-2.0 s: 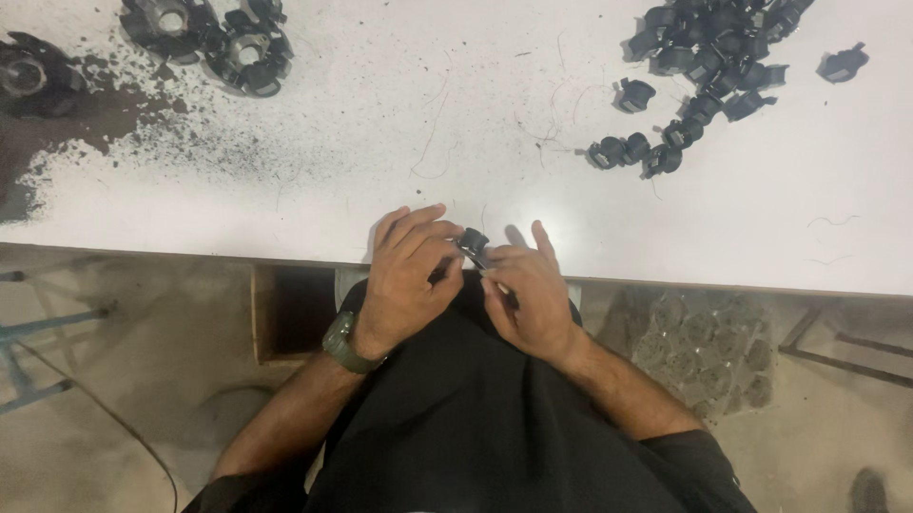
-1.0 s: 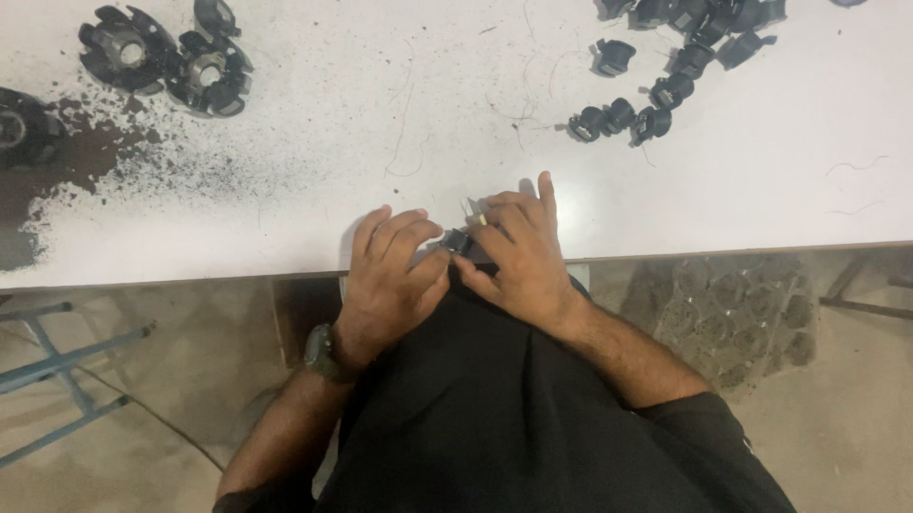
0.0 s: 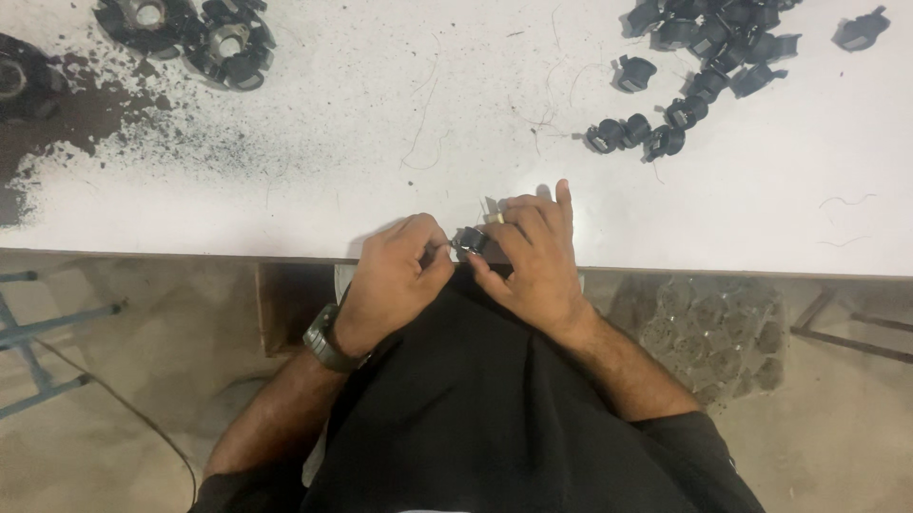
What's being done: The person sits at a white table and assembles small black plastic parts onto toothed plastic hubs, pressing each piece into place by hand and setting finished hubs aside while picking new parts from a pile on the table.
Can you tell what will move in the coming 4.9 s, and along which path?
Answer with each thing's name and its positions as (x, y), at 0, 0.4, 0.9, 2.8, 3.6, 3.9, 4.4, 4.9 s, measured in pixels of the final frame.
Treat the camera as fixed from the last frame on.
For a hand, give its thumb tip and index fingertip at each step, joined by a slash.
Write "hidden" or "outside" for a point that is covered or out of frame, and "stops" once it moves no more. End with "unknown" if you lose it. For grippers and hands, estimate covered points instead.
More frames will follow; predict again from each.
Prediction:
small black plastic bobbin: (469, 241) (471, 246) (469, 247) hidden outside outside outside outside
small blade with taped handle: (494, 215) (488, 275) (483, 282) hidden hidden hidden (470, 187) (500, 196)
left hand: (447, 246)/(438, 245) (447, 260)/(438, 259) (443, 261)/(435, 263) (412, 134)/(406, 87) unknown
right hand: (477, 258)/(487, 229) (486, 281)/(493, 268) (478, 273)/(469, 265) (428, 170)/(411, 144) (558, 173)/(567, 167) (558, 197)/(560, 193) (474, 192)/(470, 173) (483, 197)/(478, 187)

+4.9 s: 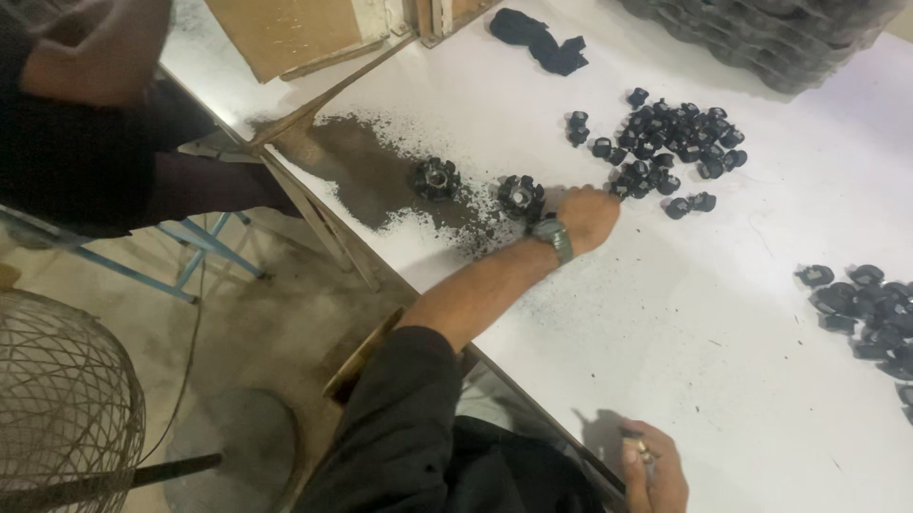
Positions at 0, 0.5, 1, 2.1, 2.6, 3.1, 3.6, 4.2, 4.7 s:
small black plastic bobbin: (615, 191) (663, 210) (663, 210) (663, 210) (663, 210) (663, 210) hidden hidden hidden
small blade with taped handle: (639, 446) (666, 430) (691, 434) (692, 460) (677, 458) (685, 469) (666, 465) (662, 477) (659, 475)
black toothed hub with metal centre: (545, 228) (570, 271) (648, 378) (621, 398) (627, 419) (639, 422) (641, 442) stops
black toothed hub with metal centre: (521, 195) (529, 228) (613, 315) stops
black toothed hub with metal centre: (435, 178) (435, 178) (439, 178) (557, 261) stops
left hand: (620, 206)/(612, 206) (602, 255)/(569, 206) (502, 180)/(464, 138) (604, 452)/(617, 363) (605, 451)/(661, 387) (632, 460)/(701, 396) (642, 453)/(640, 433) (634, 449)/(639, 435) (636, 455)/(641, 446)
right hand: (626, 437)/(622, 425) (663, 417)/(656, 411) (689, 416)/(686, 410) (687, 463)/(697, 463) (664, 464)/(688, 464) (677, 477)/(700, 475) (658, 468)/(679, 461) (653, 473)/(673, 470) (649, 468)/(667, 460)

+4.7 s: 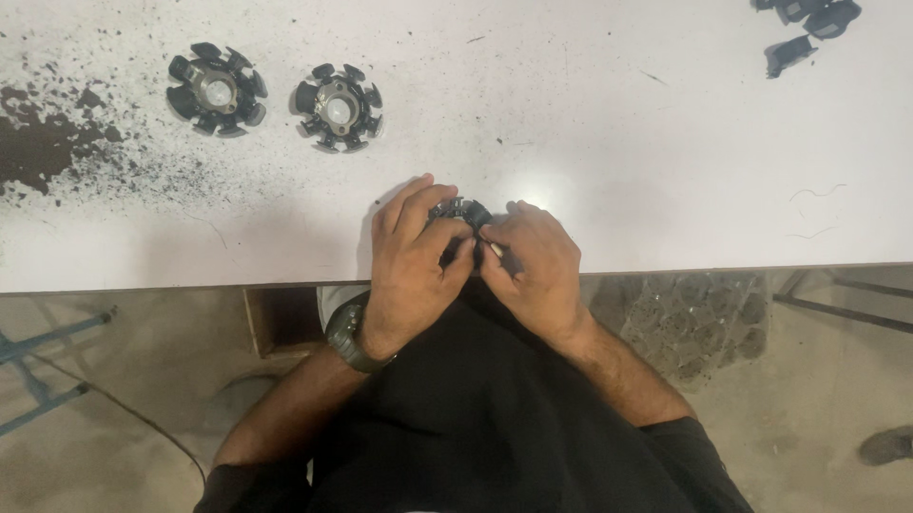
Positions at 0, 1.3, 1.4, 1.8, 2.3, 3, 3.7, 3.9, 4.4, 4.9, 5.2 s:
small blade with taped handle: (494, 248) (513, 239) (503, 237) (499, 236) (497, 238) (492, 235) (485, 248) (490, 252) (489, 255) (472, 241) (555, 200)
black toothed hub with metal centre: (459, 237) (454, 234) (456, 233) (455, 233) (456, 235) (454, 232) (461, 241) (463, 241) (463, 239) (461, 238) (531, 195)
left hand: (468, 242)/(464, 234) (428, 228)/(405, 216) (451, 240)/(434, 218) (442, 222)/(439, 209) (441, 225)/(441, 202) (440, 235)/(446, 216) (446, 230)/(444, 214) (445, 229)/(442, 216) (440, 242)/(439, 227) (434, 242)/(433, 228) (390, 116)/(285, 45)
right hand: (485, 246)/(490, 231) (501, 236)/(514, 225) (494, 235)/(505, 222) (489, 235)/(500, 223) (486, 235)/(497, 223) (483, 232)/(492, 221) (477, 246)/(482, 236) (477, 244)/(485, 236) (476, 245)/(484, 239) (476, 245)/(471, 235) (542, 195)/(550, 189)

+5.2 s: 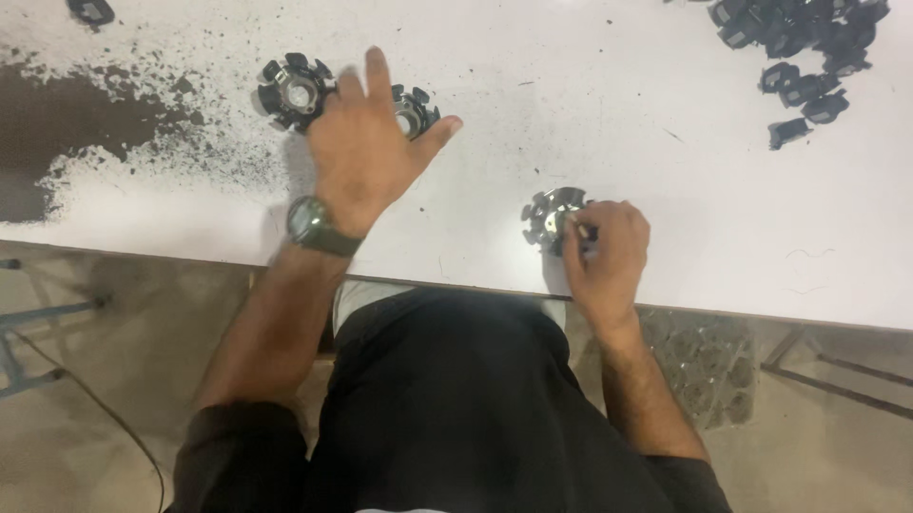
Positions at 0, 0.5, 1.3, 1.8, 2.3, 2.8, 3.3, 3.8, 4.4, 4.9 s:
small blade with taped handle: (581, 228) (637, 202) (497, 249) (494, 246) (498, 247) (510, 245) (496, 243) (494, 242) (485, 256) (485, 263)
black toothed hub with metal centre: (559, 221) (617, 199) stops
black toothed hub with metal centre: (405, 117) (467, 237) (461, 231) (463, 229) (463, 230) (458, 232) (457, 237) (456, 237) (464, 247) (465, 249)
left hand: (444, 137)/(365, 65) (440, 269)/(499, 203) (459, 237)/(458, 223) (468, 229)/(465, 222) (461, 235)/(457, 226) (436, 223)/(426, 201) (457, 234)/(446, 216) (447, 227)/(450, 213) (449, 237)/(453, 217) (448, 260)/(446, 239)
right hand: (568, 223)/(578, 217) (629, 202)/(643, 195) (489, 245)/(491, 232) (487, 244)/(491, 229) (488, 244)/(491, 231) (499, 239)/(507, 229) (488, 238)/(496, 223) (486, 237)/(493, 224) (479, 254)/(483, 243) (475, 258)/(476, 246)

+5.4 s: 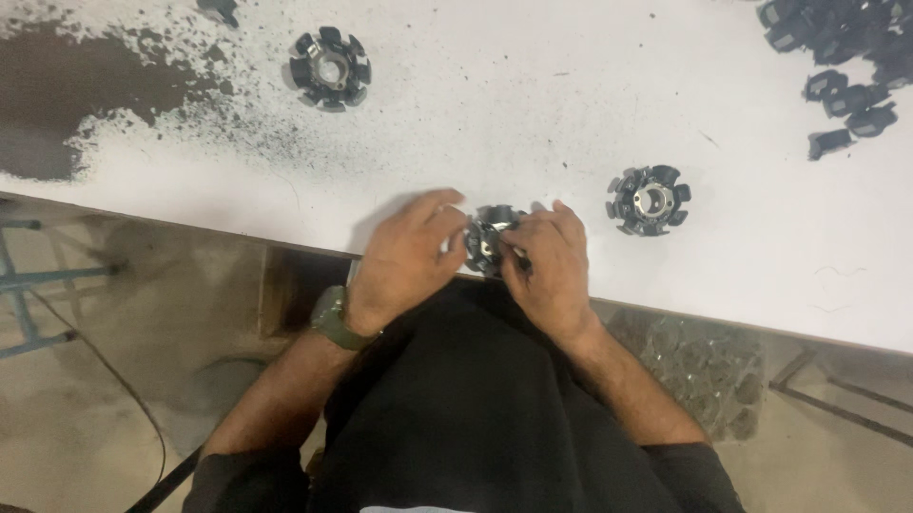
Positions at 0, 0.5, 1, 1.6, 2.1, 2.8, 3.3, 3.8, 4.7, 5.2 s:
small blade with taped handle: (514, 249) (665, 214) (648, 182) (591, 155) (591, 155) (591, 155) (591, 155) (557, 213) (518, 249) (518, 249)
black toothed hub with metal centre: (648, 200) (648, 200) (648, 200) (648, 200) (648, 200) (751, 164) (740, 176) stops
black toothed hub with metal centre: (498, 241) (645, 209) (666, 199) (666, 199) (666, 199) (666, 199) (683, 197) (671, 199) stops
black toothed hub with metal centre: (328, 70) (388, 119) (435, 160) (404, 173) (403, 171) (428, 158) (482, 223) (484, 223) (485, 230) (483, 231)
pile of small black plastic parts: (845, 31) (845, 31) (845, 31) outside outside outside hidden hidden hidden hidden
left hand: (463, 233)/(462, 220) (418, 163)/(365, 39) (455, 195)/(444, 88) (435, 209)/(430, 166) (435, 181)/(434, 158) (466, 199)/(412, 96) (511, 258)/(477, 170) (490, 235)/(482, 217) (485, 240)/(482, 215) (482, 235)/(482, 220)
right hand: (508, 249)/(510, 236) (659, 212)/(675, 204) (646, 190)/(666, 165) outside outside (750, 182)/(779, 148) (601, 181)/(622, 154) (556, 223)/(569, 213) (513, 253)/(523, 236) (512, 250)/(515, 232)

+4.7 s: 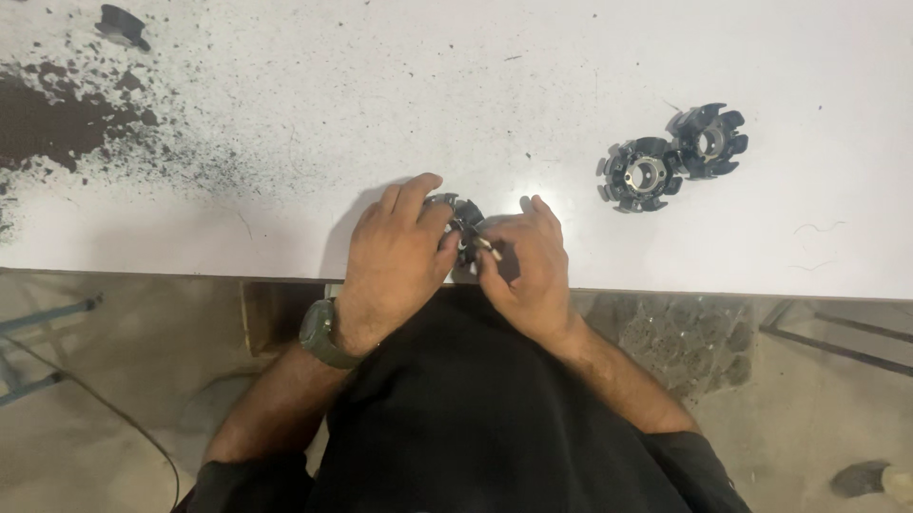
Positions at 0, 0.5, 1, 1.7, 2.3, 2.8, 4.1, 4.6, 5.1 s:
small blade with taped handle: (488, 247) (488, 247) (486, 242) (478, 245) (487, 233) (485, 233) (478, 248) (470, 247) (590, 195)
black toothed hub with metal centre: (451, 232) (449, 234) (456, 231) (452, 232) (449, 232) (449, 234) (456, 238) (457, 241) (565, 191)
left hand: (453, 242)/(447, 216) (449, 237)/(446, 222) (459, 234)/(453, 228) (453, 237)/(446, 228) (447, 229)/(436, 214) (439, 222)/(440, 206) (437, 235)/(433, 226) (437, 249)/(436, 235) (420, 212)/(390, 159)
right hand: (484, 250)/(491, 233) (483, 248)/(482, 230) (481, 243)/(483, 228) (484, 247)/(479, 234) (480, 235)/(488, 219) (476, 234)/(483, 217) (469, 249)/(471, 233) (465, 248)/(463, 236) (586, 195)/(595, 185)

